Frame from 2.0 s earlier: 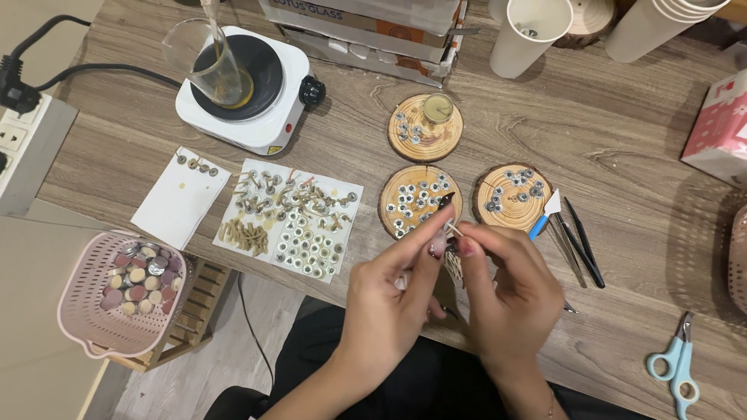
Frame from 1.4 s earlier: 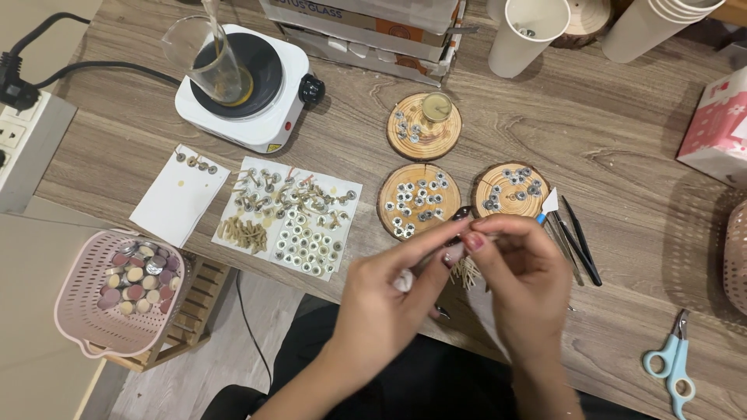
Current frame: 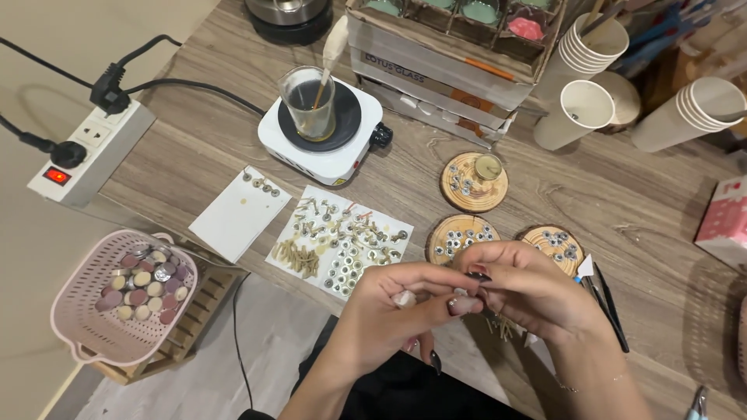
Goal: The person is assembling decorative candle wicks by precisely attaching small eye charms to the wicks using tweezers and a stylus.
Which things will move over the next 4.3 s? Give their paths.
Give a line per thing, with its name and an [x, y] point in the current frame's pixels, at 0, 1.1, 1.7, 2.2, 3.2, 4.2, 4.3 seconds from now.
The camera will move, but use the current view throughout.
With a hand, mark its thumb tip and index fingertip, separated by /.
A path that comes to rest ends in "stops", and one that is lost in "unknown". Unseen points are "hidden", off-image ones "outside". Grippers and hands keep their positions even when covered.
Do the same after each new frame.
crumpled white tissue: [404, 300] [341, 287] [375, 259] [398, 284] [404, 283] [461, 295] [465, 298]
left hand: [460, 303]/[473, 287] [328, 237]/[379, 245] [375, 237]/[387, 213] [412, 253]/[410, 208] [418, 248]/[426, 226] [509, 292]/[508, 268] [512, 293]/[511, 273]
right hand: [485, 269]/[464, 272] [495, 185]/[493, 184] [533, 270]/[532, 258] [507, 231]/[506, 217] [500, 253]/[499, 240] [521, 286]/[522, 286] [523, 290]/[524, 286]

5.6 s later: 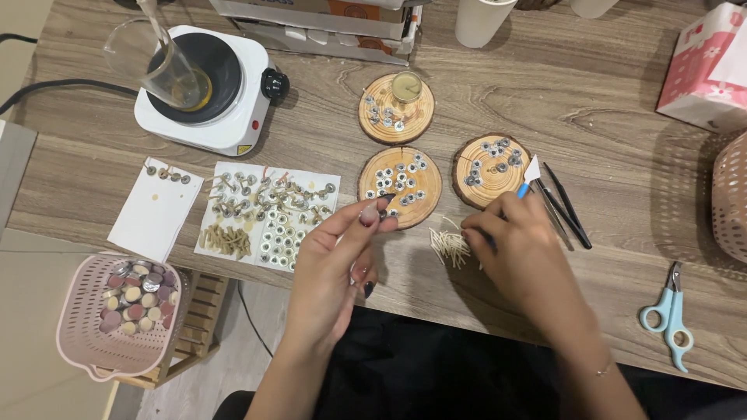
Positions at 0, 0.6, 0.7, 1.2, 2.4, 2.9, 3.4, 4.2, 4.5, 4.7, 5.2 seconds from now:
crumpled white tissue: [353, 274] [342, 261] [340, 267] [335, 276] hidden [382, 288] [388, 289] [389, 291] [375, 276] [373, 279] [373, 281]
small round metal wick tab: [382, 210] [385, 217] [392, 222] [382, 232] [405, 230] [417, 237] [422, 230] [423, 233] [426, 234] [425, 237] [432, 246]
short cream wick: hidden hidden hidden hidden [462, 235] [425, 244] [430, 229] [433, 243] [430, 241] [429, 244] [491, 256]
left hand: [367, 215]/[384, 207] [372, 231]/[389, 210] [380, 238]/[390, 215] [376, 246]/[377, 216] [385, 245]/[411, 224] [399, 246]/[422, 229] [405, 244]/[427, 225] [406, 245]/[428, 228] [409, 252]/[426, 231] [409, 252]/[426, 231] [414, 261]/[426, 245]
right hand: [469, 236]/[470, 225] [462, 221]/[466, 218] [457, 221]/[463, 220] [443, 229]/[452, 221] [477, 246]/[480, 229] [435, 260]/[439, 249] [436, 243]/[445, 235] [437, 251]/[443, 239] [438, 250]/[443, 240] [431, 256]/[440, 244] [494, 258]/[500, 254]

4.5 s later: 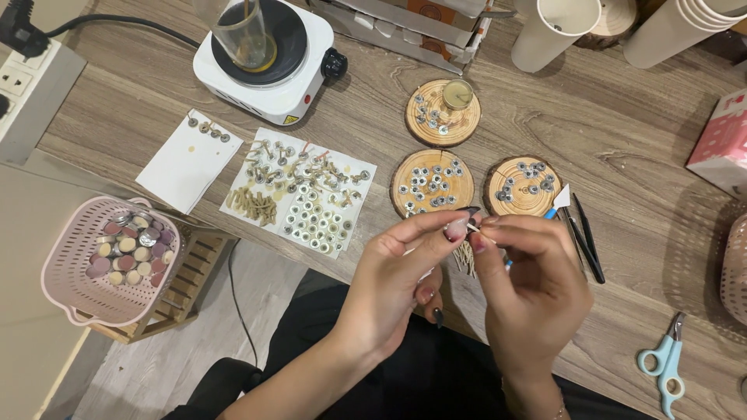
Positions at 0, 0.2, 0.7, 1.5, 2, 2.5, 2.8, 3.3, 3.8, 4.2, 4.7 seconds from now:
crumpled white tissue: [411, 253] [408, 256] [411, 257] hidden hidden [412, 259] [409, 259] [415, 255] [429, 253] [445, 258] [455, 257]
small round metal wick tab: [469, 222] [468, 224] [476, 233] [449, 252] [460, 253] [469, 254] [469, 263] hidden hidden hidden hidden
short cream wick: [474, 229] [472, 231] [535, 251] [475, 261] [476, 259] [480, 259] [480, 267] hidden hidden hidden hidden
left hand: [452, 234]/[468, 220] [452, 234]/[468, 220] [458, 243]/[468, 232] [434, 247]/[449, 241] [443, 248]/[463, 245] [450, 253]/[469, 244] [450, 260]/[462, 254] [454, 261]/[474, 257] [472, 263]/[491, 258] [496, 272]/[509, 270] [508, 274]/[518, 271]
right hand: [480, 238]/[488, 229] [471, 243]/[484, 233] [539, 254]/[546, 250] [493, 271]/[499, 256] [492, 272]/[499, 251] [501, 272]/[503, 251] [495, 283]/[505, 259] [504, 287]/[505, 259] [520, 288]/[517, 260] [538, 298]/[535, 273] [541, 295]/[537, 269]

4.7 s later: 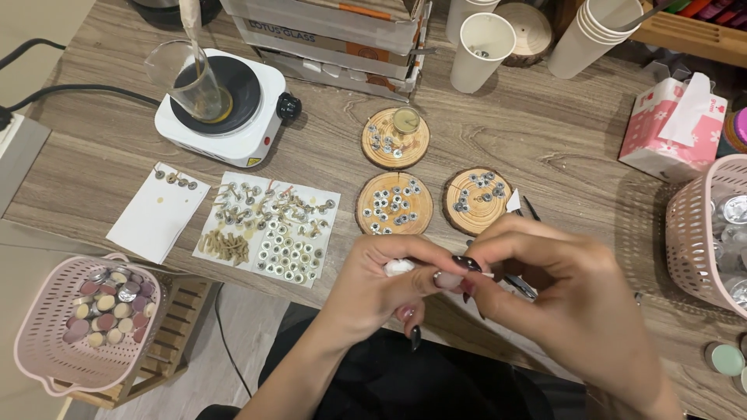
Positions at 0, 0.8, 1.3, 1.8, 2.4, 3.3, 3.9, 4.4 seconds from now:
crumpled white tissue: [399, 267] [392, 260] [394, 261] [352, 257] [199, 279] [187, 262] [340, 265] [460, 276]
small round metal wick tab: hidden [451, 271] [451, 272] hidden hidden [242, 222] [396, 240] hidden
short cream wick: hidden [459, 276] [456, 274] hidden hidden [290, 209] hidden hidden
left hand: [444, 276]/[454, 272] [438, 269]/[431, 251] [440, 268]/[431, 246] [404, 251]/[405, 235] [253, 249]/[235, 222] [217, 234]/[242, 223] [379, 245]/[390, 239] [503, 270]/[509, 274]
right hand: [470, 290]/[463, 267] [472, 279]/[459, 267] [464, 285]/[455, 267] [431, 252]/[426, 237] [307, 229]/[304, 226] [311, 215]/[301, 194] [408, 253]/[409, 233] [517, 283]/[525, 269]

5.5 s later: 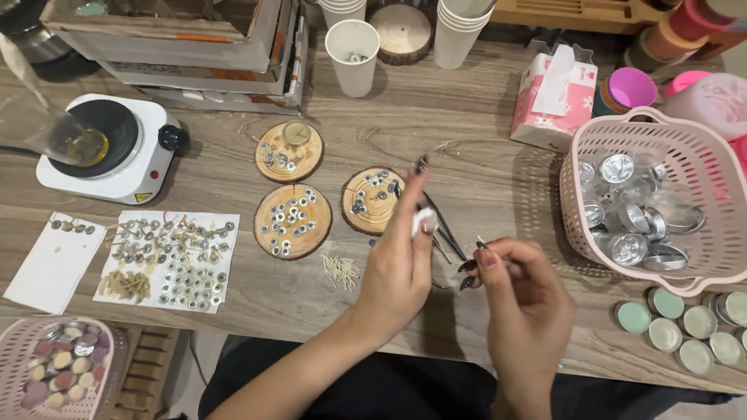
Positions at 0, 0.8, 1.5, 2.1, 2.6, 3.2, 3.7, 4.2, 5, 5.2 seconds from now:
small round metal wick tab: hidden [401, 255] [237, 311] [152, 299] [134, 312] [118, 313] [118, 312] [128, 306] [167, 282] [167, 276]
short cream wick: [481, 243] [405, 251] [227, 311] [196, 257] [204, 281] [172, 296] [170, 300] [138, 305] [141, 291] [164, 281]
left hand: [428, 226]/[419, 177] [368, 258]/[379, 217] [222, 329]/[234, 236] [136, 325]/[118, 247] [130, 329]/[83, 277] [100, 340]/[92, 292] [99, 342]/[103, 300] [122, 327]/[108, 300] [145, 305]/[160, 276] [157, 296]/[178, 274]
right hand: [484, 257]/[486, 250] [419, 254]/[411, 245] [236, 309]/[226, 301] [229, 269]/[216, 246] [229, 287]/[219, 259] [197, 292]/[186, 272] [196, 303]/[181, 292] [159, 315]/[146, 288] [155, 289]/[135, 273] [166, 293]/[139, 281]

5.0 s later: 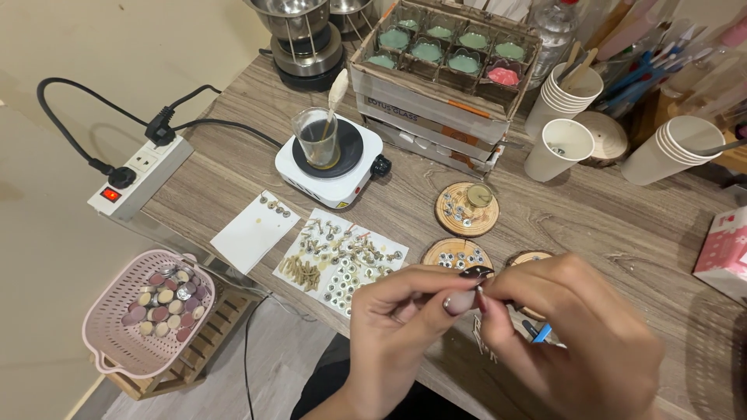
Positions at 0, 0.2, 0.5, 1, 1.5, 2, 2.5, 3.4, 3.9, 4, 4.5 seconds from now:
small round metal wick tab: [479, 289] [468, 283] [453, 275] [453, 275] [448, 265] [421, 266] [416, 264] [508, 291] stops
short cream wick: [482, 292] [490, 289] [500, 286] [510, 269] [495, 282] hidden hidden hidden hidden hidden hidden
thin metal stylus: hidden hidden hidden hidden hidden hidden [618, 345] [614, 339] [556, 353] [541, 331] [540, 314]
left hand: [458, 301]/[466, 281] [459, 296]/[467, 283] [434, 277]/[449, 268] [434, 278]/[448, 267] [427, 267]/[445, 263] [407, 273]/[418, 264] [402, 270]/[411, 268] [494, 296]/[514, 293] [498, 281]/[520, 285] stops
right hand: [482, 293]/[497, 279] [476, 298]/[489, 284] [508, 296]/[515, 274] [517, 285]/[511, 255] [508, 296]/[502, 274] [555, 267]/[559, 262] [520, 278]/[519, 273] [630, 372]/[640, 374] [571, 376]/[558, 361] [546, 357]/[540, 348] [544, 335]/[541, 326]

